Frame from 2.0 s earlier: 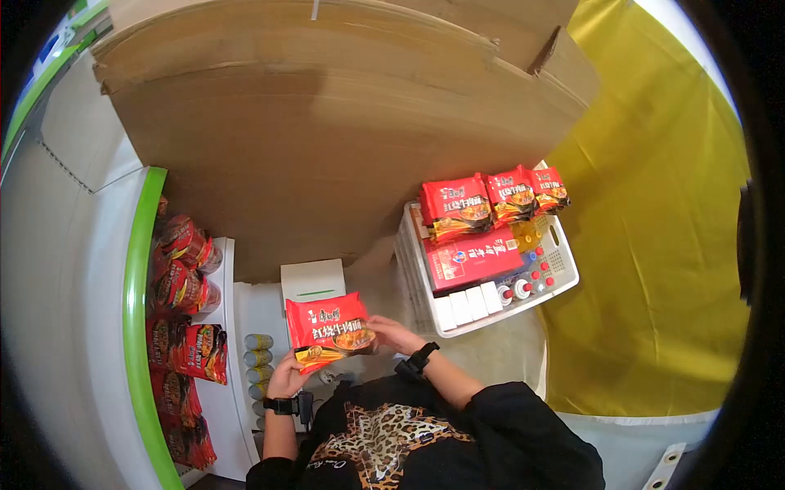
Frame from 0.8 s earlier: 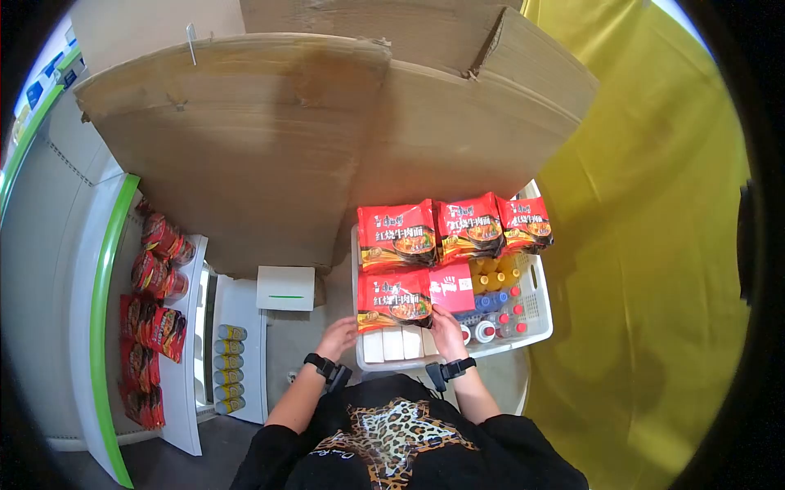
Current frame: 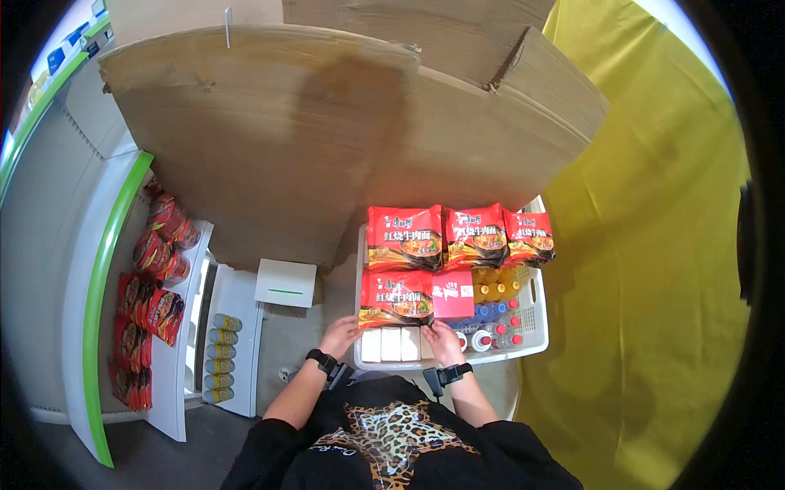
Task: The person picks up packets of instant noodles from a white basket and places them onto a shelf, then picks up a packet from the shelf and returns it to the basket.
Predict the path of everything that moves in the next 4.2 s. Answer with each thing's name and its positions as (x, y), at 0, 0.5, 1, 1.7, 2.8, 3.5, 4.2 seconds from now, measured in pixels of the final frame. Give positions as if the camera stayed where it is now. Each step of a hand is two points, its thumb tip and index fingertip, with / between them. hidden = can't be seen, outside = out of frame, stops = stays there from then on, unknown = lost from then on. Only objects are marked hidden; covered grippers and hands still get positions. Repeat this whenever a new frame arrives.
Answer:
red instant noodle packet: (163, 314) (163, 314) (163, 314) (163, 314) (159, 330) (201, 331) (301, 364)
left hand: (355, 324)/(358, 316) (277, 339)/(280, 334) (215, 356)/(219, 352) (169, 344)/(179, 343) (160, 354)/(166, 347) (188, 358)/(196, 356) (260, 370)/(259, 369)
right hand: (435, 324)/(434, 320) (392, 335)/(388, 341) (293, 326)/(290, 335) (181, 322)/(182, 326) (180, 302)/(187, 318) (225, 316)/(222, 317) (342, 357)/(333, 347)

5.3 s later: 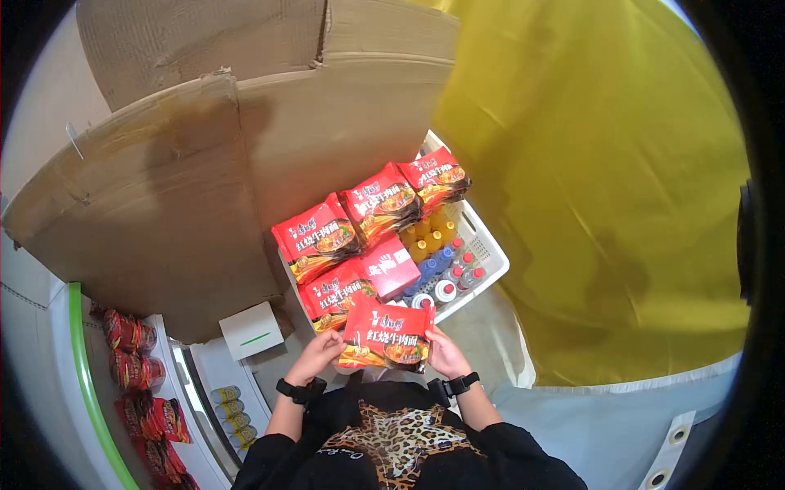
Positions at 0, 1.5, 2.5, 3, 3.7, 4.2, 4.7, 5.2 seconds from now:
red instant noodle packet: (388, 334) (403, 256) (401, 259) stops
left hand: (345, 345)/(342, 346) (386, 298)/(379, 293) (379, 311)/(372, 306) (381, 320)/(377, 316) (387, 331)/(382, 325) (359, 369)/(354, 361) (291, 482)/(288, 475) outside
right hand: (427, 332)/(417, 321) (426, 246)/(415, 244) (431, 251)/(419, 250) (435, 258)/(422, 253) (439, 262)/(435, 270) (412, 325)/(413, 335) (319, 419)/(321, 422) (285, 448)/(290, 450)

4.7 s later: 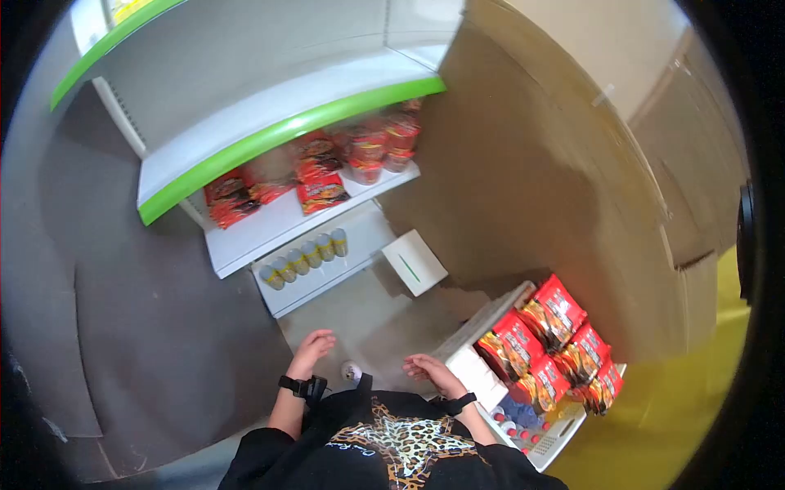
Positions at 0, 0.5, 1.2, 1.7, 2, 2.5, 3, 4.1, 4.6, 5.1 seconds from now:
red instant noodle packet: (321, 192) (321, 192) (321, 192) (321, 192) (325, 202) (335, 205) (316, 208) (341, 272) (389, 306) (490, 359)
left hand: (327, 337)/(331, 333) (273, 347)/(277, 344) (274, 265)/(278, 265) (294, 222)/(300, 227) (301, 212)/(303, 216) (281, 221)/(286, 230) (278, 220)/(284, 229) (323, 232)/(332, 245) (376, 270)/(385, 279) (474, 340)/(478, 338)
right hand: (418, 359)/(407, 360) (371, 329)/(364, 333) (370, 238)/(362, 244) (365, 202)/(360, 208) (348, 194)/(345, 195) (340, 197)/(339, 197) (338, 193)/(329, 191) (366, 270)/(359, 273) (421, 324)/(410, 318) (513, 385)/(509, 376)

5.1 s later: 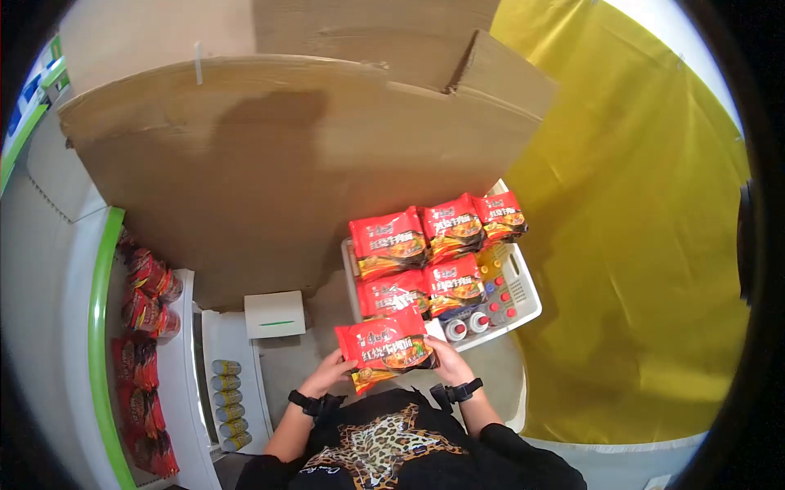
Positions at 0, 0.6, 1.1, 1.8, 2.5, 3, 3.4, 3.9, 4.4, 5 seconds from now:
red instant noodle packet: (386, 347) (462, 281) stops
left hand: (356, 360)/(358, 348) (439, 295)/(440, 292) (445, 296)/(445, 288) (442, 292)/(443, 283) (284, 352)/(285, 342) (217, 439)/(220, 430) (201, 478)/(203, 469) (233, 484)/(235, 478) (182, 465)/(179, 458) (188, 471)/(182, 465)
right hand: (426, 340)/(415, 337) (493, 286)/(485, 280) (486, 284)/(481, 283) (485, 282)/(481, 281) (409, 317)/(407, 315) (279, 357)/(278, 358) (217, 411)/(217, 412) (221, 417)/(221, 417) (170, 373)/(175, 376) (176, 345)/(180, 350)

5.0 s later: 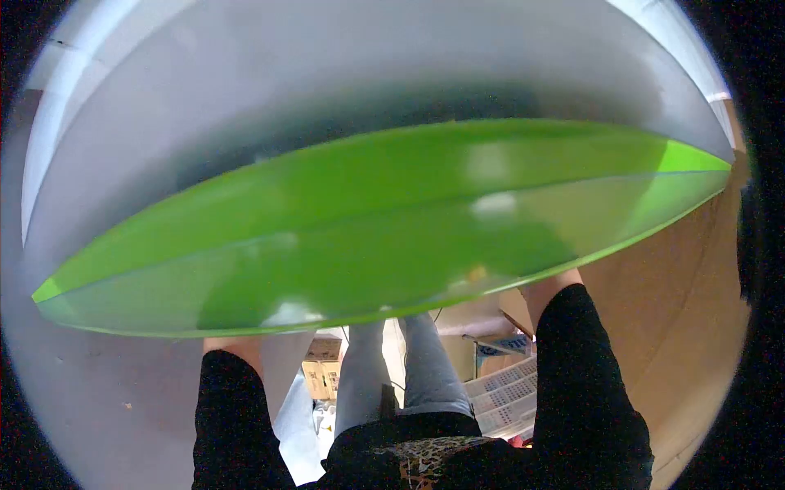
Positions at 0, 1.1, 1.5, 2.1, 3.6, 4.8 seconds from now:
red instant noodle packet: hidden hidden hidden hidden (423, 483) outside
left hand: (240, 185)/(247, 170) (265, 227)/(275, 221) (291, 323)/(299, 319) (287, 327)/(294, 324) (340, 354)/(344, 340) (527, 474)/(533, 468)
right hand: (520, 193)/(508, 194) (415, 213)/(402, 216) (377, 161)/(369, 161) (381, 163)/(376, 162) (429, 374)/(423, 356) (515, 486)/(515, 479)

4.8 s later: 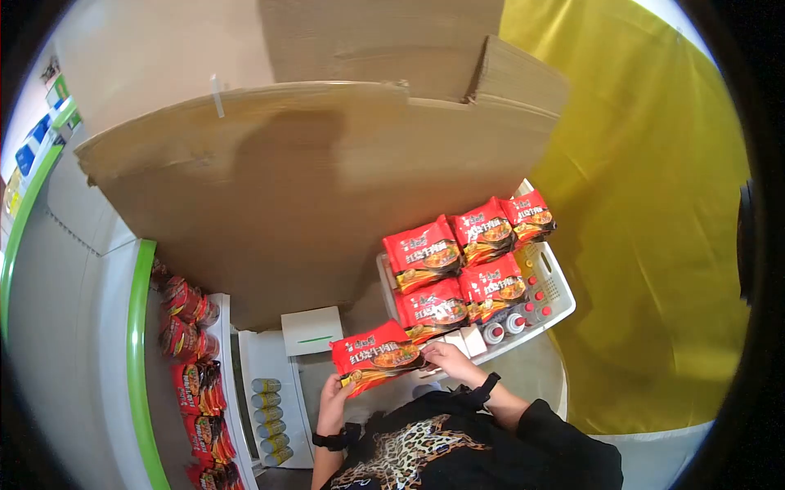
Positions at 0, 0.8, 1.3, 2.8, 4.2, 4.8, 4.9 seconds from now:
red instant noodle packet: (377, 356) (466, 288) (463, 283) (369, 387) hidden hidden hidden
red instant noodle packet: (196, 386) (196, 386) (196, 386) (196, 386) (207, 396) stops
left hand: (352, 382)/(348, 376) (416, 336)/(418, 331) (421, 330)/(422, 322) outside/(266, 489) (207, 421)/(211, 418) (204, 421)/(213, 417) (197, 421)/(206, 416)
right hand: (426, 356)/(420, 355) (480, 334)/(475, 323) (478, 334)/(471, 324) (295, 459)/(292, 451) (197, 365)/(198, 365) (206, 377)/(202, 377) (211, 378)/(207, 380)

